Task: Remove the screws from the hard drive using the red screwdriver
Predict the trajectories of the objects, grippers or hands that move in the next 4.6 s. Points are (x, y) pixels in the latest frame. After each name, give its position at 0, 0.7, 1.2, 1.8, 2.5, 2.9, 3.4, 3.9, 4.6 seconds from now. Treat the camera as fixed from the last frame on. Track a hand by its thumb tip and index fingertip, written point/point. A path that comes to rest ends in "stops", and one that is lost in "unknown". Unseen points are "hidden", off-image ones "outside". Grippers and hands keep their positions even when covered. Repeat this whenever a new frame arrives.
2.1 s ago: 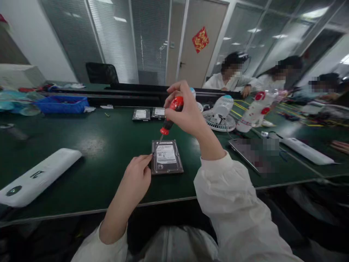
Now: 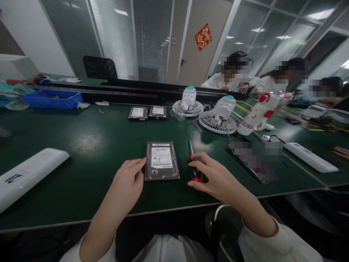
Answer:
left hand: (139, 169)/(148, 159) (145, 146)/(145, 152) (136, 139)/(138, 146) (148, 149)/(147, 148) (148, 151)/(147, 149) (148, 152)/(149, 149) stops
right hand: (188, 182)/(189, 167) (195, 124)/(192, 124) (185, 127)/(187, 123) (185, 128)/(188, 123) (185, 127)/(187, 123) (178, 126)/(179, 127) (150, 140)/(152, 141) (149, 142)/(148, 143) (149, 142)/(148, 143)

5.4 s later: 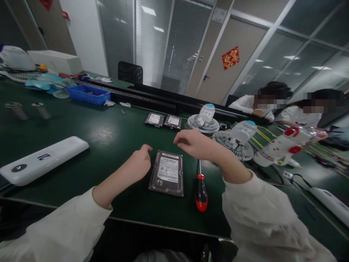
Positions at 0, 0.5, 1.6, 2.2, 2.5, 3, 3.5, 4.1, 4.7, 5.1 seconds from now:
red and black screwdriver: (201, 189) (199, 189) (179, 122) (173, 124) (172, 122) (170, 118) (172, 119) stops
left hand: (147, 157)/(151, 150) (151, 149)/(153, 148) (152, 148)/(158, 147) (157, 152)/(160, 149) stops
right hand: (180, 145)/(175, 146) (215, 201)/(195, 191) (176, 113)/(193, 101) (172, 116)/(185, 104) (171, 115)/(182, 103) (170, 108)/(170, 99) (174, 104)/(168, 99) (173, 110)/(168, 102) (167, 111)/(167, 105) (167, 110)/(165, 103)

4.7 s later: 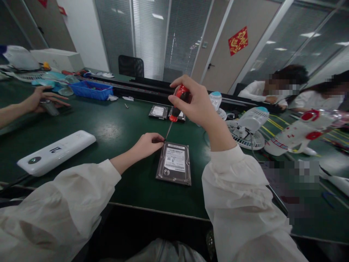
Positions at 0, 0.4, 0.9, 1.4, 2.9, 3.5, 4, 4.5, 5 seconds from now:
left hand: (164, 144)/(165, 142) (164, 143)/(165, 142) (164, 143)/(165, 143) (164, 143)/(165, 142) (164, 143)/(164, 142) (164, 143)/(164, 142) (164, 143)/(164, 142) (164, 143)/(164, 142) (163, 136)/(163, 132)
right hand: (172, 98)/(171, 92) (171, 97)/(170, 90) (178, 94)/(169, 83) (177, 93)/(172, 90) (173, 98)/(174, 90) (180, 102)/(174, 88) (180, 100)/(175, 93) (175, 98)/(174, 88) (175, 101)/(178, 88)

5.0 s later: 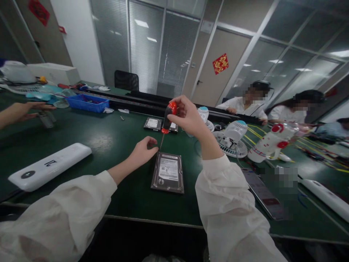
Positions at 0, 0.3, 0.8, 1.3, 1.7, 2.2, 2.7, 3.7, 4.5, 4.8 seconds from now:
left hand: (157, 147)/(157, 143) (176, 127)/(167, 118) (172, 123)/(167, 117) (171, 123)/(168, 120) (170, 125)/(166, 119) (166, 150)/(163, 149) (157, 153)/(159, 151) (156, 157)/(160, 154) stops
right hand: (168, 118)/(170, 107) (166, 118)/(171, 106) (197, 95)/(172, 103) (167, 116)/(171, 109) (170, 114)/(170, 104) (162, 114)/(172, 104) (165, 111)/(171, 106) (164, 116)/(169, 104) stops

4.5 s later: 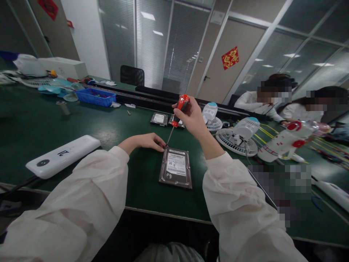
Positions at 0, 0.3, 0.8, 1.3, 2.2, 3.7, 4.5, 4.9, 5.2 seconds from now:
right hand: (173, 109)/(179, 99) (173, 110)/(181, 97) (174, 109)/(180, 93) (178, 105)/(179, 92) (176, 104)/(182, 102) (180, 102)/(181, 94) stops

